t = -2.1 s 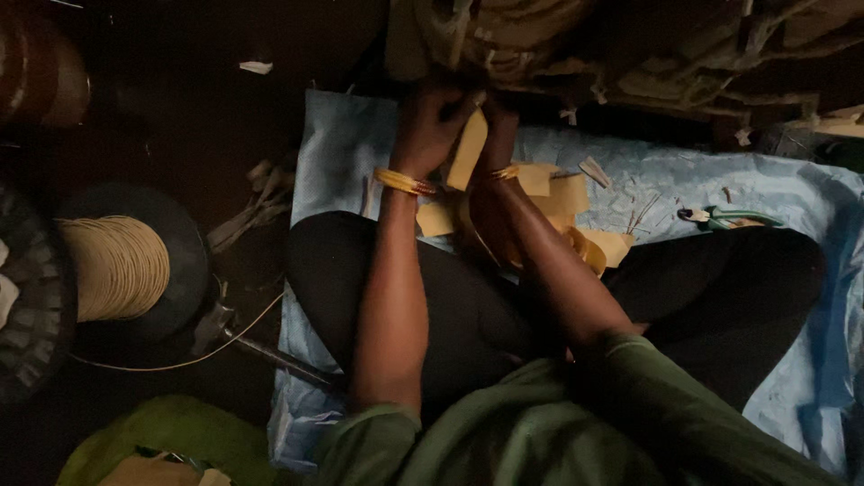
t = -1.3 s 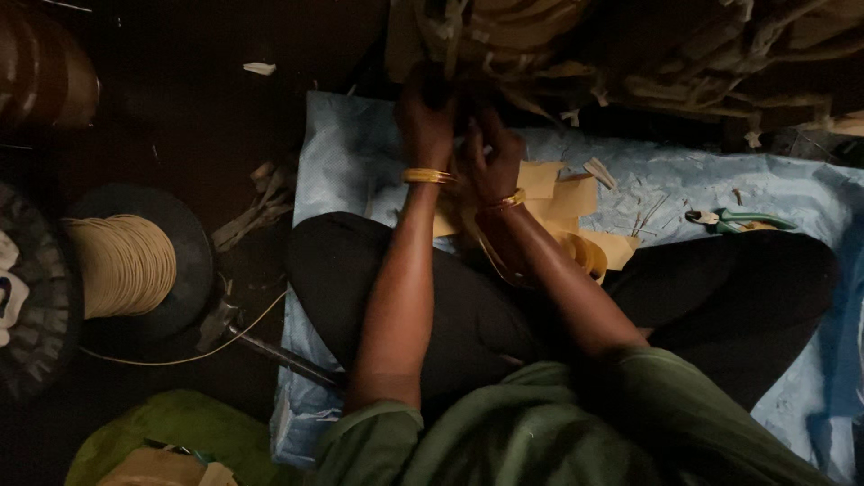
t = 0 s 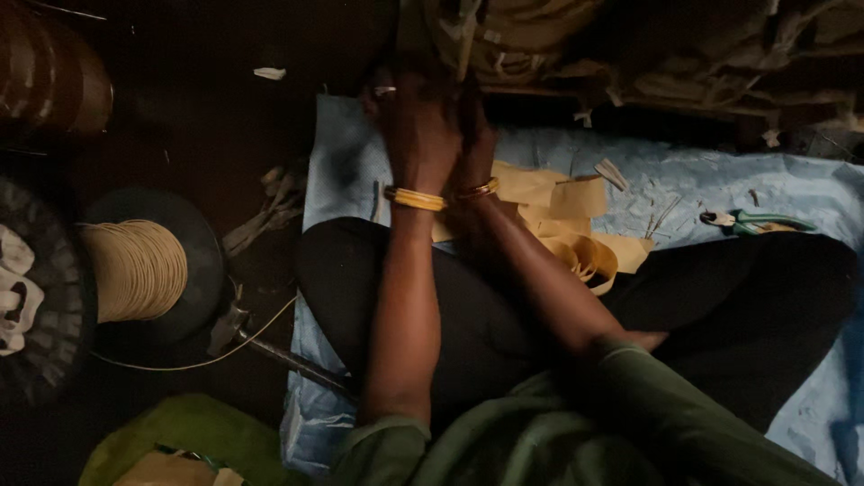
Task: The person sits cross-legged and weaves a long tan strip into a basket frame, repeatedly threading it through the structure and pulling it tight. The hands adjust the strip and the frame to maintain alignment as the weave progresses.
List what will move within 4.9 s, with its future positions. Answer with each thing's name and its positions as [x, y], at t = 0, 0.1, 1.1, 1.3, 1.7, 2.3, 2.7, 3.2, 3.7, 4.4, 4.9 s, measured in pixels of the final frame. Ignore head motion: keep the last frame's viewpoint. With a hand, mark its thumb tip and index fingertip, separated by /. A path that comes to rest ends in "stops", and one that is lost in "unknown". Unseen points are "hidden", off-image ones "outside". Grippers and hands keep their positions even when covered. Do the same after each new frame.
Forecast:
short tan paper strip: hidden hidden [501, 80] [472, 88] [455, 89] [455, 85] [435, 86] [441, 53] [461, 80] [457, 72] [414, 77]
left hand: [454, 95]/[444, 74] [465, 99]/[456, 79] [455, 77]/[449, 55] [452, 72]/[452, 50] [436, 65]/[429, 48] [450, 73]/[437, 47] [422, 88]/[414, 75] [459, 80]/[445, 76] [459, 75]/[454, 60] [460, 69]/[441, 29] [424, 86]/[409, 70]
right hand: [466, 92]/[465, 58] [478, 88]/[461, 60] [477, 54]/[475, 64] [471, 55]/[469, 73] [468, 60]/[465, 54] [460, 72]/[451, 55] [458, 74]/[452, 63] [454, 57]/[454, 50] [484, 68]/[470, 78] [460, 91]/[448, 73] [455, 101]/[452, 73]

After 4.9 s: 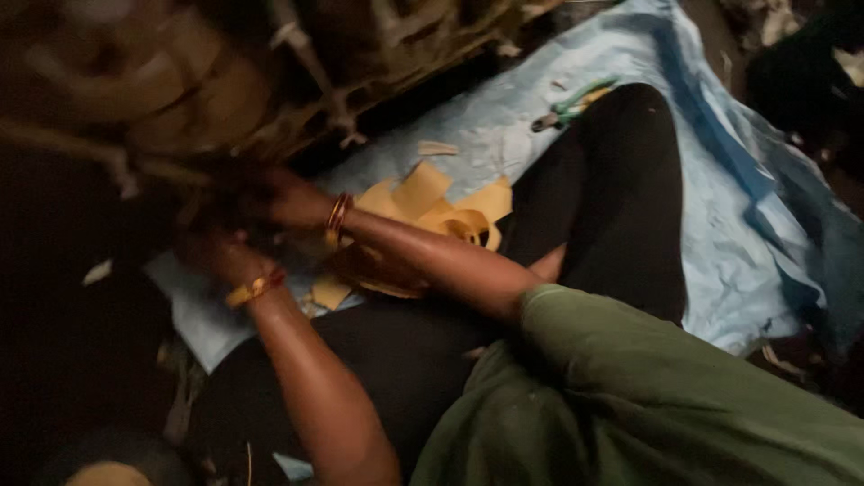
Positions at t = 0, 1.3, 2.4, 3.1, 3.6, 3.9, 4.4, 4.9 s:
short tan paper strip: [197, 205] [231, 203] [246, 175] [248, 174] [270, 199] [264, 200] [259, 181] hidden
left hand: [220, 200]/[200, 195] [235, 206]/[230, 207] [252, 170]/[229, 164] [237, 182]/[229, 170] [262, 180]/[239, 174] [251, 181]/[229, 181] [252, 183]/[243, 175] [343, 160]/[335, 150]

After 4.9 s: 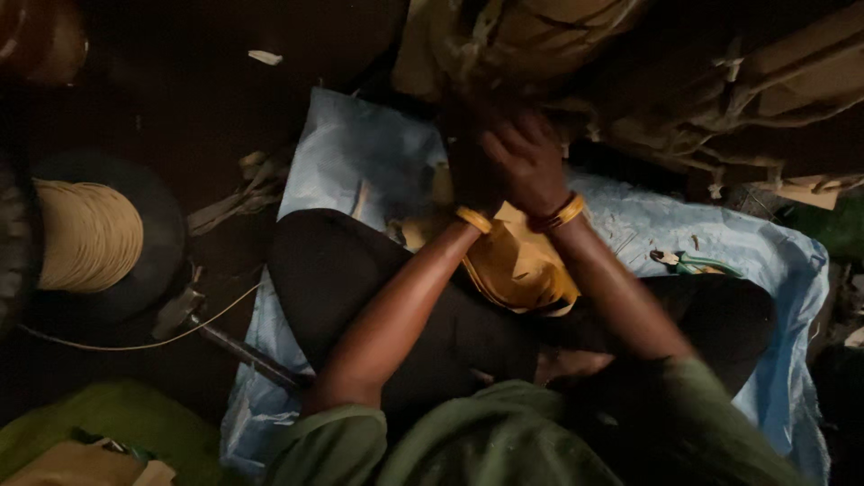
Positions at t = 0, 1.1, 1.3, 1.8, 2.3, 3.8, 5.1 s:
long tan paper strip: hidden [546, 223] [540, 227] [623, 248] [673, 247] [634, 275] [680, 317]
coiled bundle of tan paper strips: [516, 257] [516, 257] [516, 257] [504, 255] [583, 315] [486, 262] [493, 252]
small white tie: hidden [584, 209] [589, 211] [602, 217] hidden hidden [594, 212]
left hand: [513, 150]/[511, 137] [468, 143]/[471, 139] [483, 180]/[482, 147] [385, 174]/[370, 116] [647, 257]/[640, 242] [515, 241]/[515, 229] [585, 254]/[609, 207]
right hand: [492, 158]/[483, 133] [573, 216]/[582, 189] [548, 231]/[557, 196] [654, 234]/[651, 227] [696, 258]/[706, 230] [717, 327]/[764, 312] [785, 398]/[789, 394]

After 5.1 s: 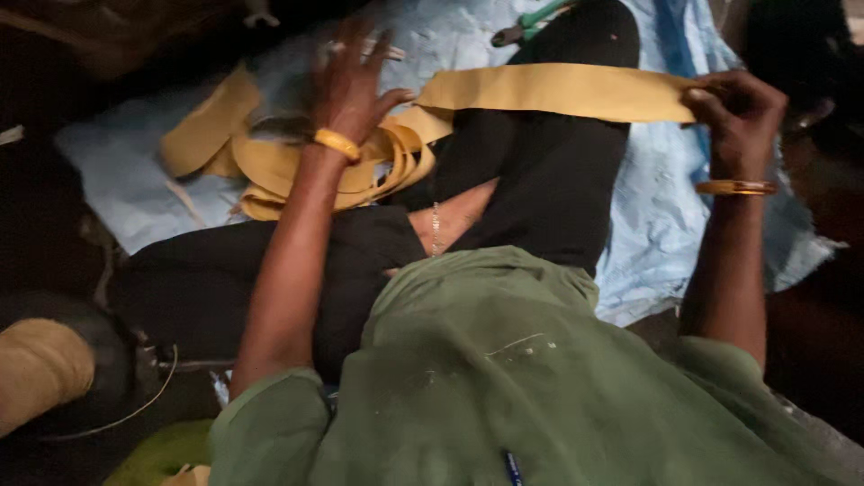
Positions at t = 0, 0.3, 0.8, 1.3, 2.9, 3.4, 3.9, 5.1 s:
long tan paper strip: [553, 89] [580, 88] [551, 91] [555, 102] [418, 94] [436, 115] [347, 148] [130, 135]
left hand: [412, 98]/[389, 34] [484, 105]/[496, 61] [430, 78]/[427, 70] [421, 81]/[434, 69] [329, 179]/[323, 151] [314, 172]/[358, 172] [294, 196]/[309, 163] [78, 98]/[39, 24]
right hand: [695, 99]/[697, 91] [689, 102]/[688, 91] [682, 106]/[684, 95] [697, 113]/[693, 114] unknown

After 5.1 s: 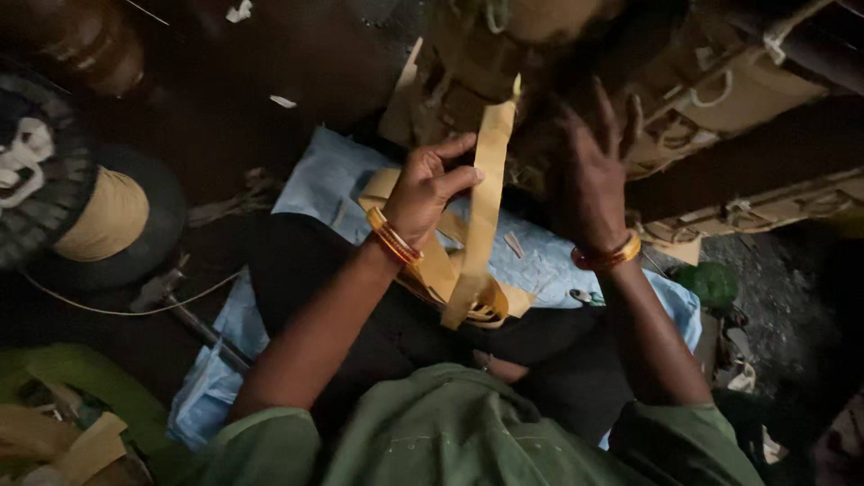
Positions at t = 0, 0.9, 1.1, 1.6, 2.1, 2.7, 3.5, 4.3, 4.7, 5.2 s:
long tan paper strip: [486, 203] [517, 137] [515, 123] [491, 136] [491, 122] [497, 117] [535, 63] [532, 56] [504, 62] [457, 27]
left hand: [480, 174]/[492, 143] [507, 38]/outside [520, 13]/outside [445, 32]/[443, 7] [462, 16]/outside [465, 13]/[471, 3] [477, 55]/[475, 37] [457, 41]/[459, 26] [473, 45]/[465, 29] [448, 77]/[460, 91]
right hand: [549, 155]/[547, 114] [522, 123]/[525, 110] [524, 115]/[532, 99] [502, 77]/[516, 38] [521, 56]/[534, 41] [518, 79]/[549, 46] [539, 73]/[542, 53] [545, 71]/[547, 44] [518, 90]/[519, 69] [409, 39]/[415, 35]

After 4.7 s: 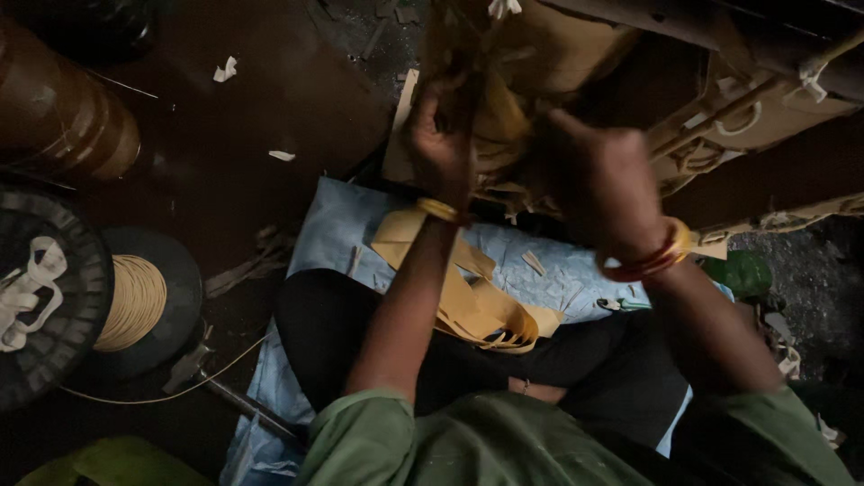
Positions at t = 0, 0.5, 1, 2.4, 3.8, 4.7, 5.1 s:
long tan paper strip: [510, 111] [456, 83] [422, 227] [350, 85] [510, 126] [401, 127] [347, 54]
left hand: [473, 93]/[463, 79] [452, 129]/[466, 140] [457, 96]/[461, 93] [466, 76]/[460, 46] [474, 85]/[456, 55] [455, 106]/[443, 85] [462, 81]/[456, 54]
right hand: [530, 143]/[528, 122] [410, 108]/[415, 102] [510, 95]/[519, 79] [500, 91]/[529, 62] [557, 198]/[540, 147] [529, 90]/[523, 59] [500, 89]/[508, 71]

